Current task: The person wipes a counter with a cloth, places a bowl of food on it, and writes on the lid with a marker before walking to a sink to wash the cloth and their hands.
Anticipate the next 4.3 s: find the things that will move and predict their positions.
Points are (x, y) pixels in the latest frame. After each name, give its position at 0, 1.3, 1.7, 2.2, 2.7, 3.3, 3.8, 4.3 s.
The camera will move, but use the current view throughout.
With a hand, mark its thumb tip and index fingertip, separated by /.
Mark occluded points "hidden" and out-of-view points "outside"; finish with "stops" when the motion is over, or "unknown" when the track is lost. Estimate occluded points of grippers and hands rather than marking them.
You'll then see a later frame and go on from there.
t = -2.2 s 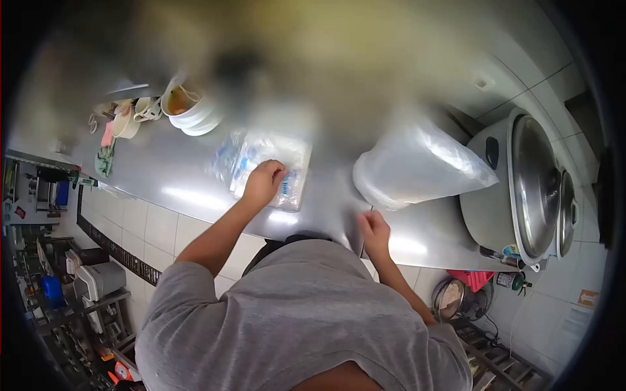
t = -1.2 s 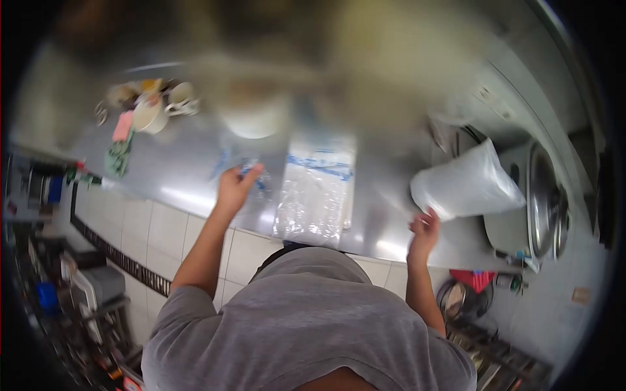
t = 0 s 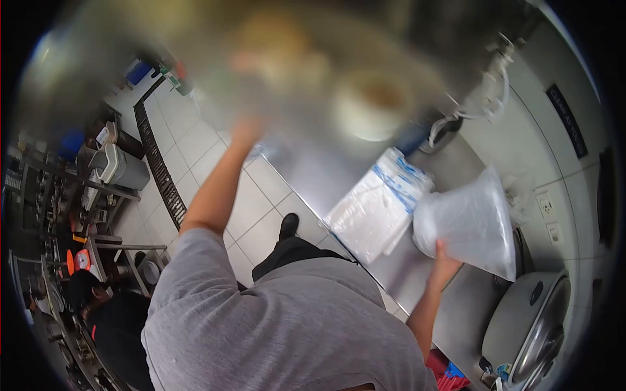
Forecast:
crumpled clear wrapper with blue print: (256, 149) (403, 237) (390, 239) (388, 219) (439, 184) (454, 157) (443, 196) (433, 262)
green cloth: hidden (468, 331) (504, 248) (509, 152) (509, 152) (509, 152) (467, 166) (441, 336)
left hand: (267, 124)/(255, 117) (413, 223)/(427, 202) (394, 240)/(397, 215) (393, 233)/(396, 213) (450, 160)/(434, 150) (458, 125)/(448, 125) (419, 185)/(419, 178) (443, 247)/(432, 202)
right hand: (442, 241)/(461, 240) (476, 334)/(474, 332) (464, 226)/(475, 217) (463, 128)/(470, 116) (482, 102)/(479, 100) (488, 125)/(479, 117) (449, 160)/(445, 152) (447, 337)/(444, 328)

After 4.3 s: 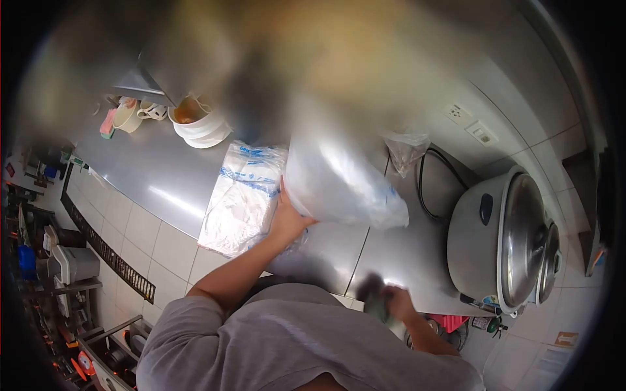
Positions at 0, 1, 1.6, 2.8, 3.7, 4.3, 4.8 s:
flat pack of white plastic bags: (245, 197) (247, 214) (226, 228) (315, 210) stops
crumpled clear wrapper with blue print: (289, 244) (204, 254) (199, 292) (293, 329) (93, 303) (106, 327) (58, 283)
stack of containers in a plastic sleeve: (335, 178) hidden (349, 99) (349, 99) (349, 99) hidden hidden
green cloth: (379, 303) (316, 248) (300, 238) (378, 315) hidden hidden hidden
left hand: (318, 217)/(280, 178) (223, 225)/(208, 219) (206, 248)/(214, 227) (264, 315)/(264, 311) (91, 301)/(87, 297) (101, 327)/(104, 326) (57, 283)/(57, 285)
right hand: (389, 300)/(381, 293) (322, 260)/(316, 248) (284, 227)/(298, 208) (325, 332)/(308, 293) (96, 265)/(97, 258) (47, 233)/(49, 234) (87, 211)/(88, 210)

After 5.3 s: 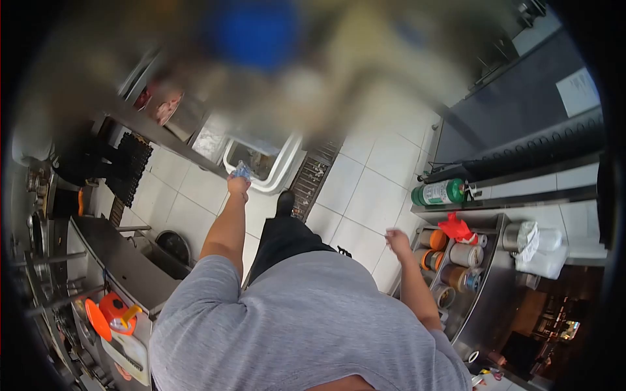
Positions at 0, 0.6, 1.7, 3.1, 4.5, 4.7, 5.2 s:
left hand: (246, 177)/(236, 171) (233, 172)/(230, 162) (228, 182)/(230, 178) (418, 384)/(419, 381) outside outside outside
right hand: (387, 235)/(387, 232) (311, 83)/(312, 79) (309, 84)/(310, 83) (303, 363)/(301, 362) outside outside outside

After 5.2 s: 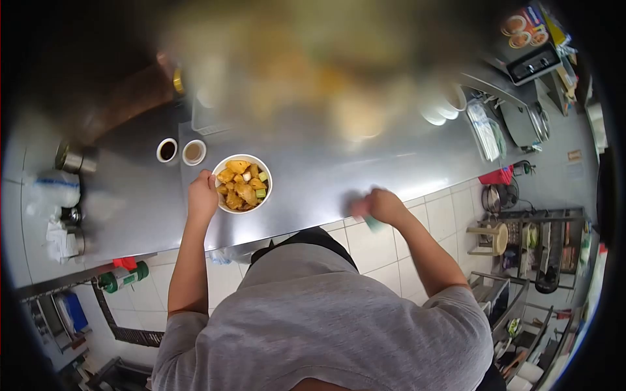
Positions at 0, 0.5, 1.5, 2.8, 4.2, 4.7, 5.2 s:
pink and green cloth: (364, 210) (330, 173) (330, 173) (330, 173) (357, 161) (351, 165) (277, 147)
paper bowl of food: (242, 184) (292, 142) (278, 149) (270, 152) (270, 152) (270, 152) (285, 178)
left hand: (213, 175)/(212, 178) (273, 124)/(270, 128) (309, 139)/(274, 117) (243, 164)/(225, 141) (365, 149)/(363, 128) (250, 174)/(239, 170) (267, 150)/(265, 150)
right hand: (361, 223)/(362, 206) (383, 68)/(389, 63) (399, 89)/(405, 75) (307, 122)/(309, 119) (385, 71)/(391, 59) (354, 149)/(351, 135) (271, 149)/(271, 141)

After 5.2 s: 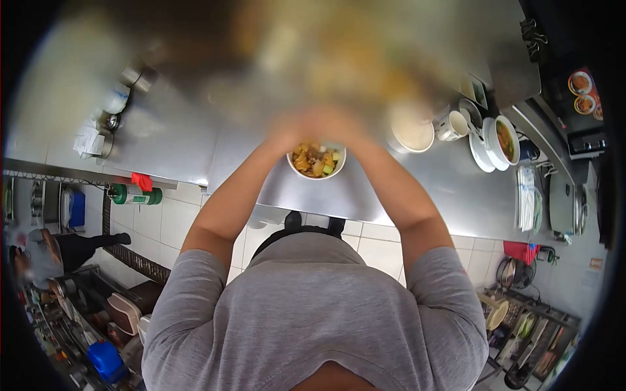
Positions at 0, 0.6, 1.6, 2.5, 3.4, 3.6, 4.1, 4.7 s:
pink and green cloth: (318, 122) (365, 145) (374, 160) stops
paper bowl of food: (316, 156) (306, 145) (312, 144) (301, 142) (275, 123) (275, 123) (275, 123) (293, 140)
clear round lid: hidden hidden hidden (297, 136) (276, 122) (276, 122) (276, 122) (294, 138)
left hand: (309, 123)/(307, 122) (283, 135)/(280, 126) (300, 250)/(302, 240) (295, 129)/(288, 107) (224, 90)/(227, 94) (221, 105)/(223, 111) (216, 126)/(219, 131) (270, 145)/(274, 136)
right hand: (311, 122)/(315, 115) (361, 162)/(367, 152) (353, 213)/(353, 205) (319, 132)/(327, 120) (243, 66)/(250, 66) (242, 57)/(251, 65) (232, 51)/(237, 52) (320, 129)/(320, 130)

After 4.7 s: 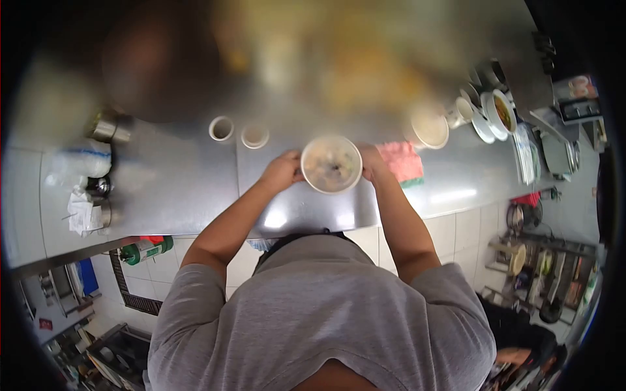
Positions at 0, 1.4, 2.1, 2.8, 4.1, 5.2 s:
paper bowl of food: (331, 166) (324, 139) (324, 139) (329, 167) stops
clear round lid: (331, 164) (324, 137) (324, 137) (328, 165) stops
marker pen: hidden hidden (365, 131) (338, 161) (339, 157) (345, 154)
left hand: (303, 174)/(304, 164) (243, 30)/(237, 25) (352, 147)/(346, 118) (309, 173)/(311, 185) stops
right hand: (348, 146)/(346, 146) (333, 169)/(337, 140) (337, 131)/(339, 124) (322, 156)/(325, 153) (325, 154)/(329, 152) (331, 150)/(335, 149)

